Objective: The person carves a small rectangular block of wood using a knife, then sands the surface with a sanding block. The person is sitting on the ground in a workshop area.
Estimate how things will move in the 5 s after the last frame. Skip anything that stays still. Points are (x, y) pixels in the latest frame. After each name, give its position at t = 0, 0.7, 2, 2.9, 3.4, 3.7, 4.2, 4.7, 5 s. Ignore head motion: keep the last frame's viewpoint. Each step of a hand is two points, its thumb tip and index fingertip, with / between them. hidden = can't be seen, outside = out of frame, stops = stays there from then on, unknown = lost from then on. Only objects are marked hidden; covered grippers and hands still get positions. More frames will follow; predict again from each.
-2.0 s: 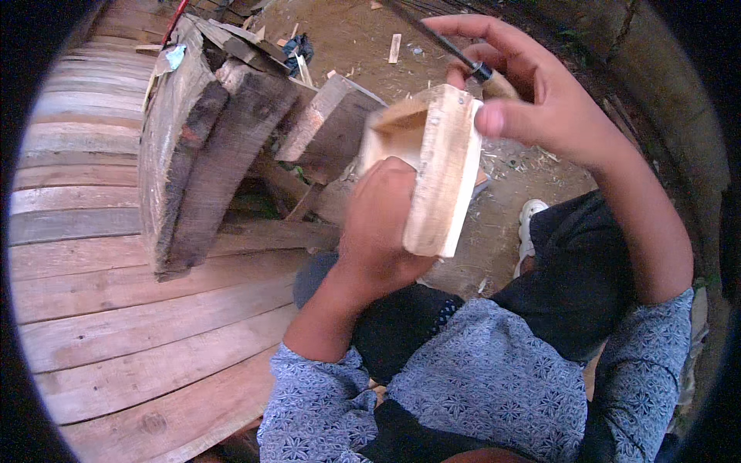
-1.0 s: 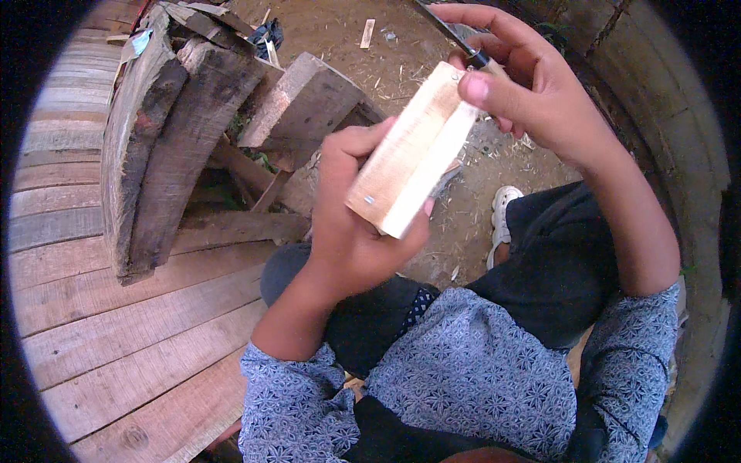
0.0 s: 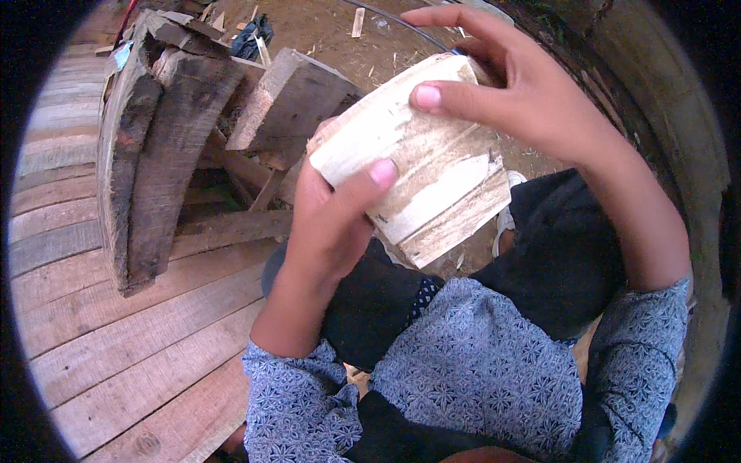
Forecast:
shallow wooden box with three-slat base: (411, 160) (442, 170) (385, 75) (352, 73) (399, 89) (375, 109) (371, 118) (397, 109) (411, 110)
curved knife with wooden handle: (452, 51) (439, 49) (506, 9) (456, 75) (482, 36) (415, 41) (449, 38) (481, 72) (508, 17)
left hand: (388, 157)/(386, 109) (369, 128)/(405, 109) (356, 110)/(345, 74) (262, 98)/(326, 60) (344, 97)/(403, 77) (326, 136)/(373, 69) (394, 159)/(330, 82) (454, 171)/(324, 90) (409, 154)/(370, 87)
right hand: (405, 102)/(408, 29) (420, 79)/(427, 42) (510, 16)/(497, 3) (470, 84)/(450, 66) (421, 48)/(438, 51) (360, 77)/(387, 70) (390, 82)/(399, 51) (441, 74)/(442, 68) (467, 22)/(462, 9)

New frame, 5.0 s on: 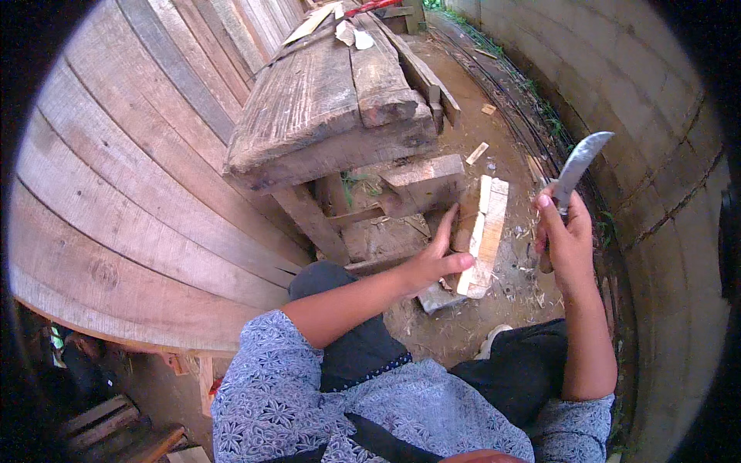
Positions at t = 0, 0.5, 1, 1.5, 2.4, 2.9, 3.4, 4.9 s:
shallow wooden box with three-slat base: (479, 235) (462, 226) (491, 265) (493, 249) (463, 235) (472, 236) (477, 259) (457, 246)
curved knife with wooden handle: (558, 206) (532, 218) (564, 151) (335, 70) stops
reddish sandpaper piece with pale blue back: (364, 39) (364, 39) (364, 39) (417, 60) (551, 151) (538, 211) (510, 242) (482, 227)
left hand: (471, 256)/(460, 208) (420, 207)/(486, 210) (490, 283)/(483, 250) (494, 271)/(488, 232) (453, 233)/(464, 225) (463, 268)/(455, 240) (476, 285)/(475, 256) (458, 280)/(467, 244)
right hand: (537, 200)/(538, 191) (508, 218)/(510, 217) (557, 143)/(549, 129) (345, 56)/(360, 44) (555, 177)/(555, 165) (538, 232)/(532, 197) (515, 264)/(509, 229) (498, 277)/(471, 229)

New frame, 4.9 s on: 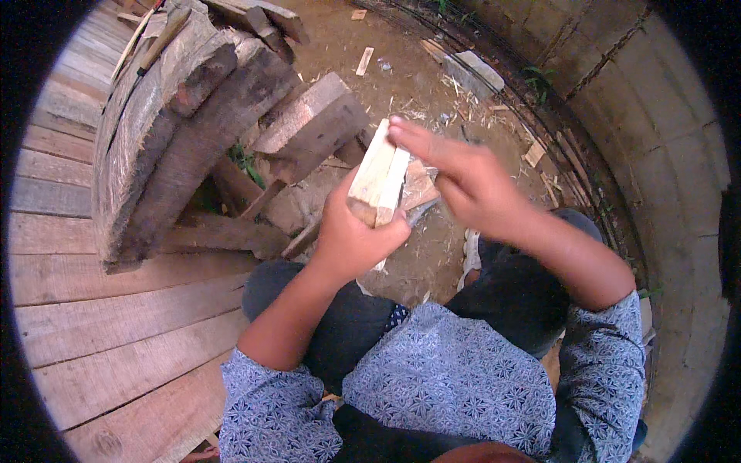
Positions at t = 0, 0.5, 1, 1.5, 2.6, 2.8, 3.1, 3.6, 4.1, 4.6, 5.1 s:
shallow wooden box with three-slat base: (380, 174) (389, 172) (396, 175) (393, 173) (404, 178) (397, 174) (369, 179) (329, 173) (280, 176) (287, 204) (394, 182)
reddish sandpaper piece with pale blue back: (399, 139) (459, 125) (458, 120) (495, 120) (461, 154) (417, 149) (414, 139) hidden hidden hidden (501, 178)
left hand: (402, 214)/(391, 165) (407, 221)/(394, 165) (410, 226)/(398, 168) (406, 226)/(394, 168) (418, 227)/(412, 173) (412, 221)/(403, 169) (386, 211)/(371, 168) (331, 194)/(307, 153) (290, 167)/(274, 136) (285, 202)/(270, 180) (397, 243)/(399, 177)
right hand: (449, 188)/(387, 147) (495, 152)/(458, 90) (474, 145)/(456, 102) (482, 129)/(478, 110) (463, 171)/(442, 145) (445, 181)/(415, 150) (433, 186)/(388, 142) (404, 185)/(376, 156) (285, 129)/(266, 108) (375, 117)/(321, 105) (511, 205)/(495, 200)

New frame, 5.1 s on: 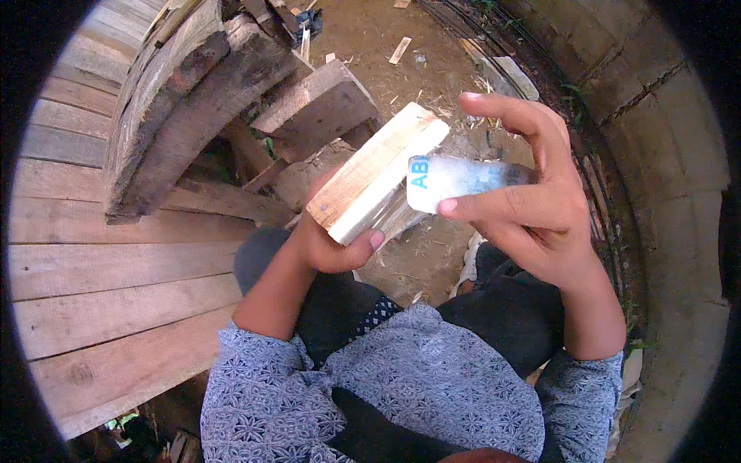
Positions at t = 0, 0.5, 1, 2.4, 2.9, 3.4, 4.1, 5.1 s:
shallow wooden box with three-slat base: (377, 174) (376, 181) (388, 191) (364, 159) (364, 159) (355, 164) (353, 175) (169, 59)
reddish sandpaper piece with pale blue back: (463, 184) (446, 213) (433, 167) (339, 187) (352, 180) (336, 185) (447, 118) (430, 92)
left hand: (370, 235)/(383, 169) (367, 240)/(385, 176) (384, 250)/(393, 189) (380, 218)/(367, 163) (386, 210)/(375, 156) (368, 218)/(365, 161) (355, 229)/(353, 178) (193, 75)/(159, 31)
right hand: (482, 216)/(456, 208) (474, 245)/(449, 248) (468, 185)/(449, 171) (416, 202)/(356, 163) (423, 189)/(358, 154) (412, 203)/(351, 163) (469, 143)/(433, 103) (446, 99)/(430, 88)

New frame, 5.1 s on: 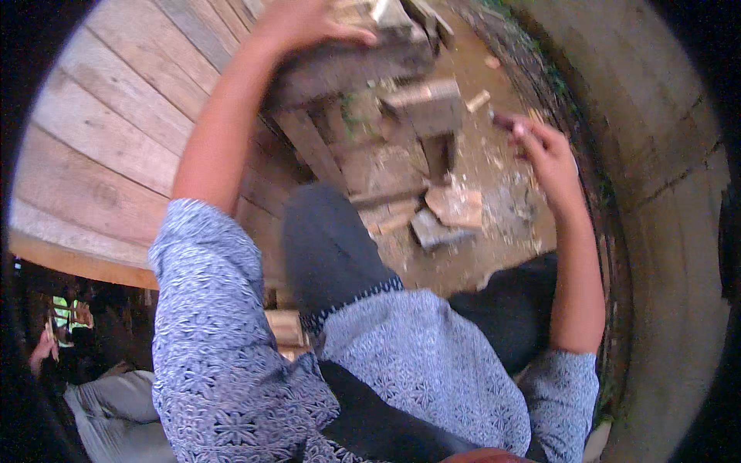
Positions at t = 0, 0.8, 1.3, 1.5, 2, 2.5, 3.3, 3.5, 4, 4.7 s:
shallow wooden box with three-slat base: (365, 14) hidden hidden hidden hidden (295, 36) stops
reddish sandpaper piece with pale blue back: (507, 122) (527, 180) (526, 175) (520, 166) (503, 148) (521, 154) (542, 152) (549, 151) (564, 149) (551, 205)
shallow wooden box with two-slat base: hidden (288, 324) (289, 321) (289, 307) (292, 237) (414, 212) (511, 178) (526, 207) (483, 190) (465, 182)
left hand: (370, 35)/outside (339, 342)/(334, 337) (313, 328)/(305, 325) (292, 316)/(294, 312) (218, 267)/(247, 218) (337, 250)/(378, 177) (453, 180)/(485, 154) (458, 161)/(529, 210) (476, 201)/(509, 182) (450, 197)/(480, 182)
right hand: (517, 128)/(507, 120) (532, 161)/(523, 149) (533, 164)/(525, 149) (528, 158)/(520, 144) (514, 153)/(505, 134) (536, 158)/(525, 137) (547, 155)/(538, 139) (560, 197)/(561, 160) (574, 155)/(569, 131) (559, 172)/(540, 154)

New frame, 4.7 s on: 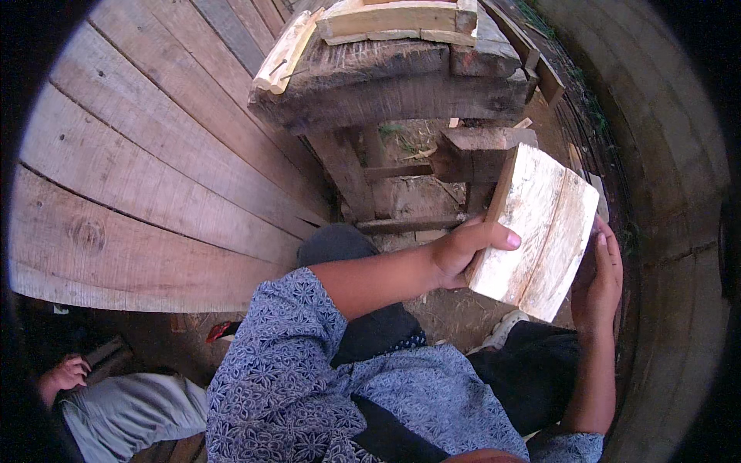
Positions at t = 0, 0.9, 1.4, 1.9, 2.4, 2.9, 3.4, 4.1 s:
reddish sandpaper piece with pale blue back: (588, 260) (603, 222) hidden hidden hidden hidden (560, 168) (555, 189)
shallow wooden box with two-slat base: (536, 231) (529, 246) (528, 283) (528, 227) (550, 212) (542, 196) (538, 198) (537, 208)
left hand: (516, 239)/(536, 224) (516, 207)/(537, 230) (528, 226)/(555, 269) (524, 253)/(524, 214) (547, 225)/(546, 187) (532, 209)/(539, 173) (535, 210)/(536, 174) (526, 225)/(533, 191)
right hand: (604, 234)/(591, 211) (605, 244)/(605, 210) (580, 251)/(551, 213) (556, 215)/(558, 191) (586, 211)/(586, 178) (555, 215)/(568, 163) (546, 216)/(569, 170) (545, 241)/(568, 188)

